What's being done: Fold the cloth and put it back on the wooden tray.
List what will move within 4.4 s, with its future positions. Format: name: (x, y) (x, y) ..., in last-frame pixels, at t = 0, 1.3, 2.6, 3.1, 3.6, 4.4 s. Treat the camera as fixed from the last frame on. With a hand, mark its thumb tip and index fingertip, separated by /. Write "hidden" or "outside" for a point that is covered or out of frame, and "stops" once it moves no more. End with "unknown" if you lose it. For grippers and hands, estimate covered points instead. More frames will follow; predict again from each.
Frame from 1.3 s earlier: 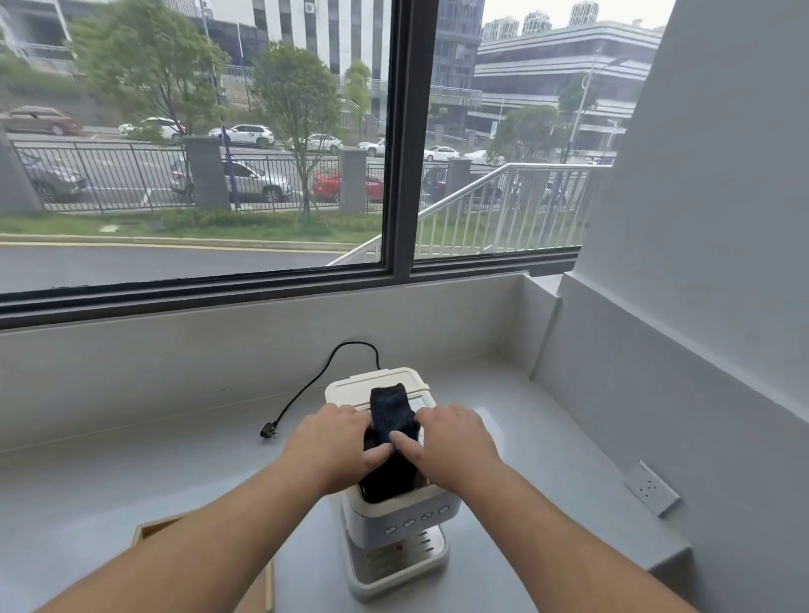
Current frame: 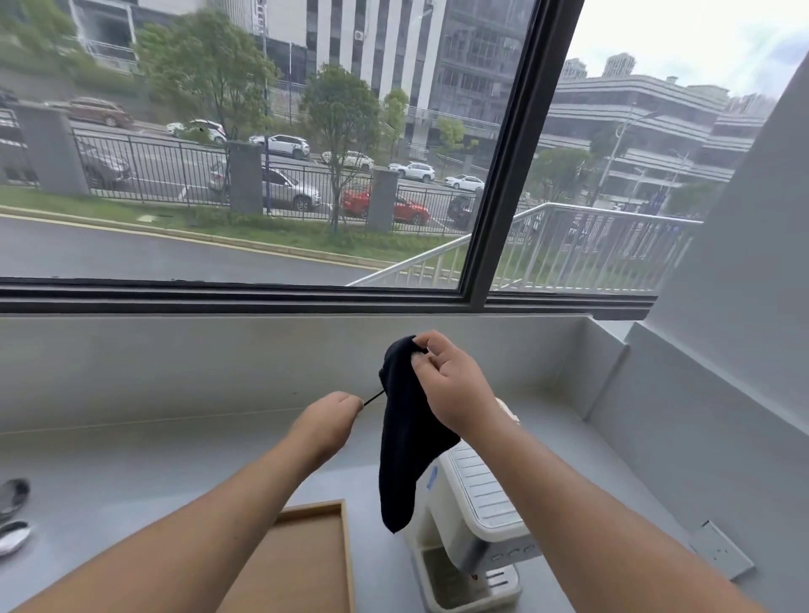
dark navy cloth: (407, 430) (381, 407) (345, 413) (329, 417) (308, 403) (271, 395)
left hand: (351, 403)/(358, 417) (327, 406)/(330, 388) (262, 402)/(254, 413) (216, 458)/(220, 451) (289, 425)/(283, 410) (263, 368)/(280, 363)
right hand: (418, 354)/(409, 355) (436, 326)/(425, 324) (408, 362)/(408, 366) (360, 337)/(361, 344) (283, 339)/(283, 345) (305, 377)/(319, 366)

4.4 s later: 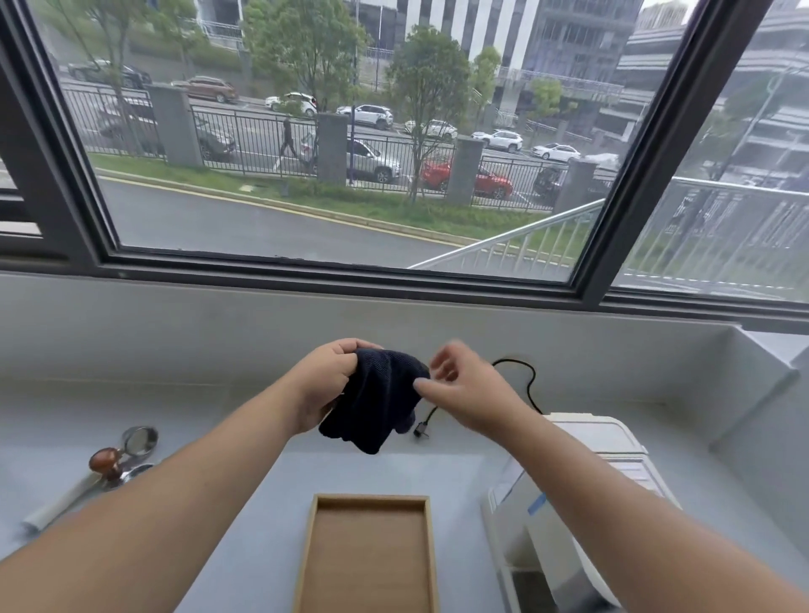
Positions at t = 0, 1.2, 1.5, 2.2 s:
dark navy cloth: (375, 397) (383, 458) (379, 508) (367, 558)
left hand: (366, 365)/(385, 362) (360, 450)/(363, 434) (356, 498)/(353, 486) (345, 547)/(344, 531)
right hand: (413, 384)/(426, 371) (408, 452)/(406, 446) (404, 499)/(404, 498) (394, 549)/(395, 548)

